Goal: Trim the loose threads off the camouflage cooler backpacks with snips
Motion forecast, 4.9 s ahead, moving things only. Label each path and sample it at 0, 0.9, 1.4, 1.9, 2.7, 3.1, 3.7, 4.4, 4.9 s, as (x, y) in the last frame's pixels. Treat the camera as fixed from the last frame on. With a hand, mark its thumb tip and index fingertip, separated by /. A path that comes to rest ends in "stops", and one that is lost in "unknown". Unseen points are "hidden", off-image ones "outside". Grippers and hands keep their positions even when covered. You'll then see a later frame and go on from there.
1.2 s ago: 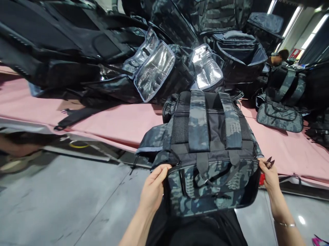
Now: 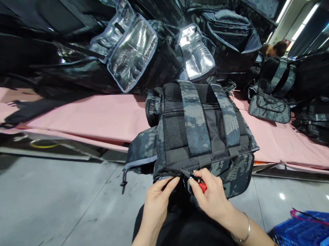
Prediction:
camouflage cooler backpack: (199, 137) (199, 138) (193, 133) (198, 133) (193, 132) (185, 129) (183, 132) (191, 137) (196, 129)
red-handled thread snips: (198, 181) (196, 176) (192, 175) (251, 151) (246, 177) (241, 177) (234, 178) (247, 165) (241, 161)
left hand: (179, 179)/(178, 176) (174, 169)/(176, 170) unknown
right hand: (194, 182)/(192, 177) (193, 176)/(191, 163) (190, 169)/(185, 166) (248, 149)/(247, 147) (245, 166)/(244, 172) (233, 173)/(236, 169) (226, 176)/(228, 176) (241, 160)/(242, 160) (235, 158)/(236, 153)

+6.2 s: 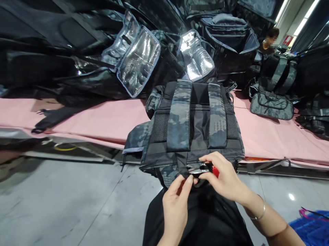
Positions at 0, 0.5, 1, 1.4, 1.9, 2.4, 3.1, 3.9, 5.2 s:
red-handled thread snips: (205, 169) (213, 156) (193, 172) (199, 168) (194, 170) (195, 174) (207, 164) (202, 171) (228, 177)
left hand: (192, 179)/(191, 174) (187, 181)/(186, 173) (190, 180)/(192, 183) (190, 180)/(191, 176) (192, 179)/(193, 178) (192, 180)/(192, 180) (186, 181)/(185, 177) (188, 179)/(187, 174) (211, 179)/(206, 172)
right hand: (202, 175)/(199, 164) (207, 158)/(209, 157) (193, 175)/(193, 172) (196, 171)/(196, 170) (197, 171)/(199, 172) (196, 175)/(196, 174) (203, 167)/(200, 162) (201, 171)/(200, 173) (226, 180)/(226, 174)

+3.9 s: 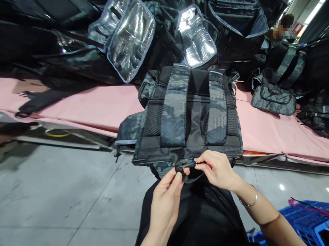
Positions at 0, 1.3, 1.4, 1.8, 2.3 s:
red-handled thread snips: (199, 165) (226, 172) (226, 171) (226, 171) (220, 172)
left hand: (184, 173)/(184, 167) (208, 172)/(203, 166) (209, 173)/(204, 167) (209, 172)/(204, 168) (207, 175)/(208, 177)
right hand: (198, 165)/(197, 167) (223, 174)/(224, 169) (225, 173)/(224, 170) (225, 172)/(224, 170) (209, 165)/(213, 171)

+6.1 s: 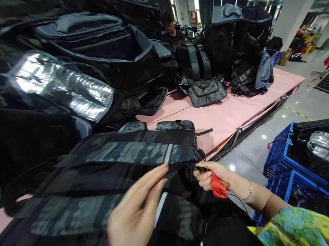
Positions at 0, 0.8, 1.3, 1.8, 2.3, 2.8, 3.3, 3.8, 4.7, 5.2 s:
camouflage cooler backpack: (113, 184) (100, 195) (105, 192) (111, 190) (123, 189) (128, 183) (126, 189) (117, 196) (113, 202) (111, 205)
red-handled thread snips: (206, 172) (189, 168) (192, 169) (198, 161) (203, 160) (200, 169) (201, 164) (189, 175) (193, 165) (194, 172)
right hand: (196, 166)/(200, 174) (188, 173)/(184, 168) (190, 173)/(188, 170) (193, 165)/(192, 164) (196, 166)/(198, 169) (191, 179)/(196, 174) (191, 169)/(198, 170) (178, 179)/(186, 183) (181, 167)/(194, 167) (187, 178)/(195, 180)

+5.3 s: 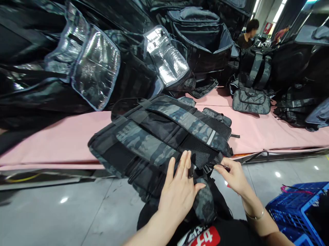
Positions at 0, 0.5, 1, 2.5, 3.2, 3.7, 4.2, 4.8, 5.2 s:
camouflage cooler backpack: (162, 147) (158, 144) (157, 143) (172, 153) (157, 144) (157, 143) (156, 145) (153, 142) (147, 141)
red-handled thread snips: (223, 166) (209, 169) (221, 181) (216, 184) (209, 161) (208, 166) (209, 164) (166, 173) (169, 170)
left hand: (204, 180)/(192, 166) (201, 182)/(193, 169) (200, 178)/(193, 159) (57, 161)/(49, 151) (165, 197)/(160, 190) (157, 170)/(154, 170) (146, 182)/(148, 183) (143, 177)/(144, 182) (134, 186)/(136, 191)
right hand: (216, 167)/(223, 174) (201, 171)/(202, 174) (213, 184)/(218, 191) (206, 187)/(202, 178) (201, 159)/(199, 154) (204, 162)/(200, 161) (205, 162)/(201, 160) (170, 176)/(170, 174) (174, 171)/(172, 170)

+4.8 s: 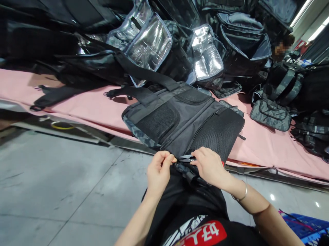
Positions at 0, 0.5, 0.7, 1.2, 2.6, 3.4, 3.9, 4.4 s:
red-handled thread snips: (189, 158) (195, 156) (223, 157) (223, 178) (203, 177) (204, 180) (208, 183) (215, 176)
left hand: (172, 155)/(171, 159) (164, 160)/(163, 165) (158, 174)/(150, 165) (181, 174)/(184, 176) (180, 183)/(178, 191) (191, 190)/(190, 195) (196, 194)/(194, 198) (200, 185)/(202, 192)
right hand: (193, 161)/(192, 160) (199, 158)/(197, 157) (220, 159)/(218, 153) (213, 178)/(217, 161) (209, 181)/(204, 176) (209, 181)/(205, 177) (214, 183)/(211, 183) (204, 180)/(205, 183)

